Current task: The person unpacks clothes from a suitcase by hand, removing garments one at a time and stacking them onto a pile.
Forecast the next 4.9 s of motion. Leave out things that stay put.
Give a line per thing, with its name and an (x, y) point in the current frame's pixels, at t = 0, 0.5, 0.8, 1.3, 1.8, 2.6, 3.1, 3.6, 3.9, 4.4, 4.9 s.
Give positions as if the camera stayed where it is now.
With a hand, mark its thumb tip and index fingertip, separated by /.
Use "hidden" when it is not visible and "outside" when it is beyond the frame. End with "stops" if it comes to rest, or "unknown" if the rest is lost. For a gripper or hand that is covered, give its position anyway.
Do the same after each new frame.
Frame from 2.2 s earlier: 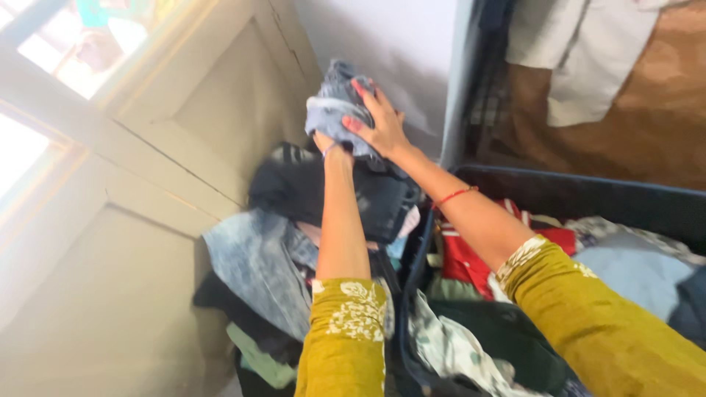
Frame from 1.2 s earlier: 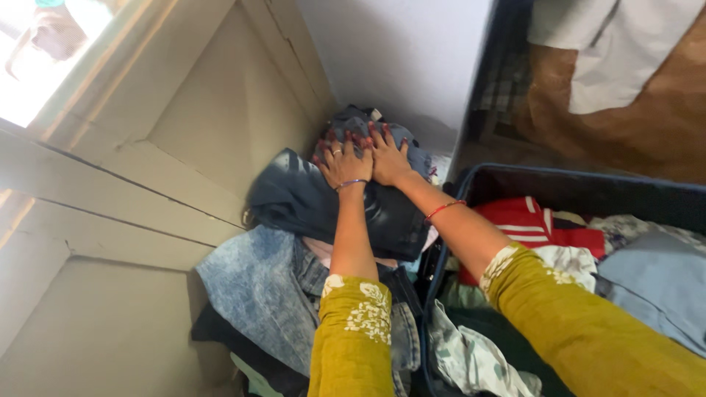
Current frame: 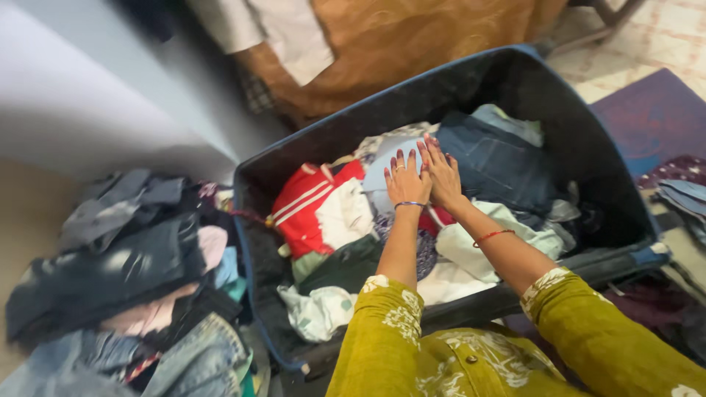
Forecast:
folded dark navy jeans: (496, 163) (496, 163) (498, 155) (501, 154) (368, 116) (139, 329) outside (145, 391) stops
left hand: (425, 164)/(411, 148) (448, 163)/(424, 147) (450, 154)/(432, 152) (457, 132)/(446, 124) (346, 122)/(338, 122) (101, 305)/(122, 315) (154, 356)/(136, 374) (167, 348)/(138, 354) (163, 344)/(138, 349) (250, 228)/(226, 222) (380, 201)/(359, 186)
right hand: (417, 175)/(421, 141) (451, 184)/(467, 152) (446, 192)/(461, 156) (462, 173)/(475, 142) (398, 133)/(389, 108) (123, 216)/(133, 204) (153, 366)/(107, 340) (163, 346)/(138, 337) (175, 335)/(152, 325) (255, 224)/(246, 219) (384, 202)/(381, 177)

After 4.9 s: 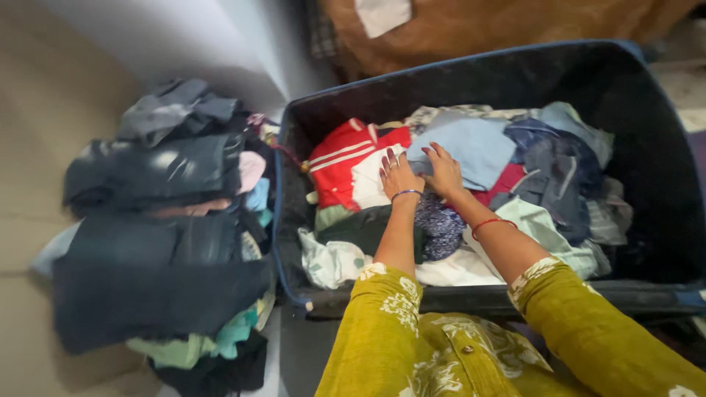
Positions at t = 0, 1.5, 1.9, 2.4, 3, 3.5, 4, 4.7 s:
light blue garment: (469, 149) (443, 142) (392, 140) (191, 196) (131, 268) stops
left hand: (417, 174)/(400, 153) (432, 158)/(404, 136) (372, 128)/(367, 122) (184, 170)/(177, 164) (144, 252)/(111, 251) (151, 255)/(125, 253) (297, 171)/(270, 144) (456, 199)/(434, 180)
right hand: (420, 176)/(424, 150) (446, 149)/(444, 126) (395, 120)/(384, 111) (207, 166)/(198, 154) (167, 263)/(136, 240) (186, 260)/(161, 238) (321, 204)/(304, 189) (467, 187)/(469, 153)

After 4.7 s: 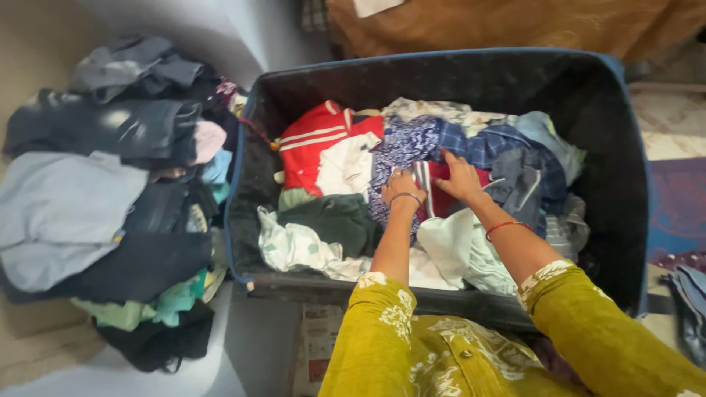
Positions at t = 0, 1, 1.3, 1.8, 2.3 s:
maroon garment with striped trim: (447, 187) (430, 176) (354, 141) (99, 152) (60, 168)
left hand: (422, 192)/(404, 171) (410, 150)/(404, 146) (339, 117)/(328, 111) (105, 116)/(75, 118) (83, 149)/(49, 122)
right hand: (436, 181)/(442, 147) (426, 153)/(420, 143) (384, 145)/(383, 135) (155, 118)/(163, 113) (126, 154)/(96, 116)

